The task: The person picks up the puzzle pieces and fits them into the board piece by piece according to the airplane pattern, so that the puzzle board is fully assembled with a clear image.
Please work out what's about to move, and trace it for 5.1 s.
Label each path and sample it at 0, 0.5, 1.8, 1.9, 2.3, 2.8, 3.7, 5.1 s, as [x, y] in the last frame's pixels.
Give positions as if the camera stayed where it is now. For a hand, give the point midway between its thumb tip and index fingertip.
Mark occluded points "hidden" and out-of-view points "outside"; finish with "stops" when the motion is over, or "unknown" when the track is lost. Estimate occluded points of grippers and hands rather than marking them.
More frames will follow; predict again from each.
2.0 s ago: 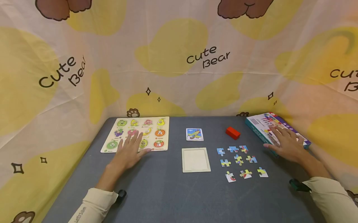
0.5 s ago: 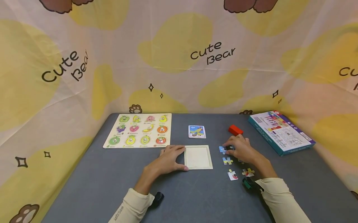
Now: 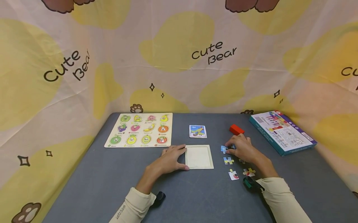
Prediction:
blue sky corner puzzle piece: [224, 149] [216, 150] [190, 150] stops
right hand: [223, 151] [216, 151] [191, 151] [192, 151] [191, 150] [191, 150] [213, 149] [236, 148]

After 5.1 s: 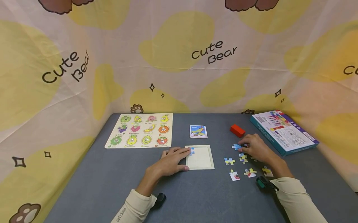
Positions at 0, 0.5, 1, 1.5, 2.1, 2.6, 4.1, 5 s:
blue sky edge puzzle piece: [237, 147] [234, 147] [220, 148] [206, 149] [198, 150] stops
left hand: [188, 159] [188, 159] [188, 160] [188, 160] [188, 160] [188, 160] [188, 160] [195, 161]
right hand: [237, 148] [234, 149] [219, 150] [206, 150] [198, 152] stops

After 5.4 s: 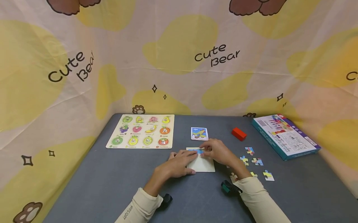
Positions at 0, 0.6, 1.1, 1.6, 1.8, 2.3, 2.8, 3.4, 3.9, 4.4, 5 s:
blue and red corner puzzle piece: [250, 151] [250, 151] [250, 151] [250, 151] [250, 151] [249, 151] [235, 152] [218, 152] [208, 153] stops
right hand: [199, 152] [225, 152] [248, 150] [250, 151] [249, 152] [248, 153] [234, 153] [217, 153] [208, 153] [206, 153] [204, 153]

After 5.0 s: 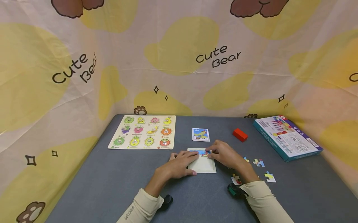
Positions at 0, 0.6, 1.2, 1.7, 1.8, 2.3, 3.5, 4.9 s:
blue and yellow edge puzzle piece: [231, 166] [231, 166] [231, 166] [231, 166] [231, 166] [231, 166] [231, 165] [210, 160]
left hand: [196, 165] [196, 165] [197, 164] [202, 164] [204, 164] [204, 164] [204, 165] [189, 163]
right hand: [205, 154] [204, 155] [204, 155] [204, 155] [204, 155] [210, 156] [230, 168] [210, 162]

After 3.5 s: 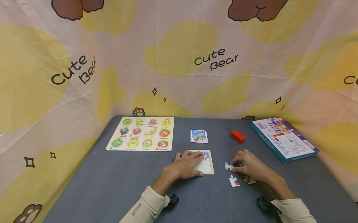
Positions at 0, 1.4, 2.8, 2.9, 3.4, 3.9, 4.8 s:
blue and yellow edge puzzle piece: [229, 166] [208, 162] [192, 162] stops
left hand: [202, 166] [188, 165] [187, 164] [187, 164] [187, 165] [188, 169] [189, 168]
right hand: [228, 169] [208, 163] [191, 163] [191, 163] stops

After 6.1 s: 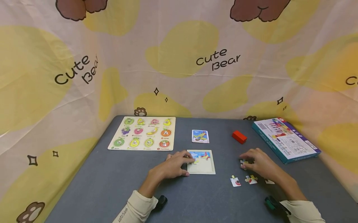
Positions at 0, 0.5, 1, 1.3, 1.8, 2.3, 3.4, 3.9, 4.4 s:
yellow and blue four-tab puzzle piece: [244, 164] [245, 164] [245, 164] [244, 163] [235, 161] [219, 159] [200, 162] stops
right hand: [238, 164] [244, 166] [244, 166] [244, 166] [235, 163] [219, 162] [200, 163] stops

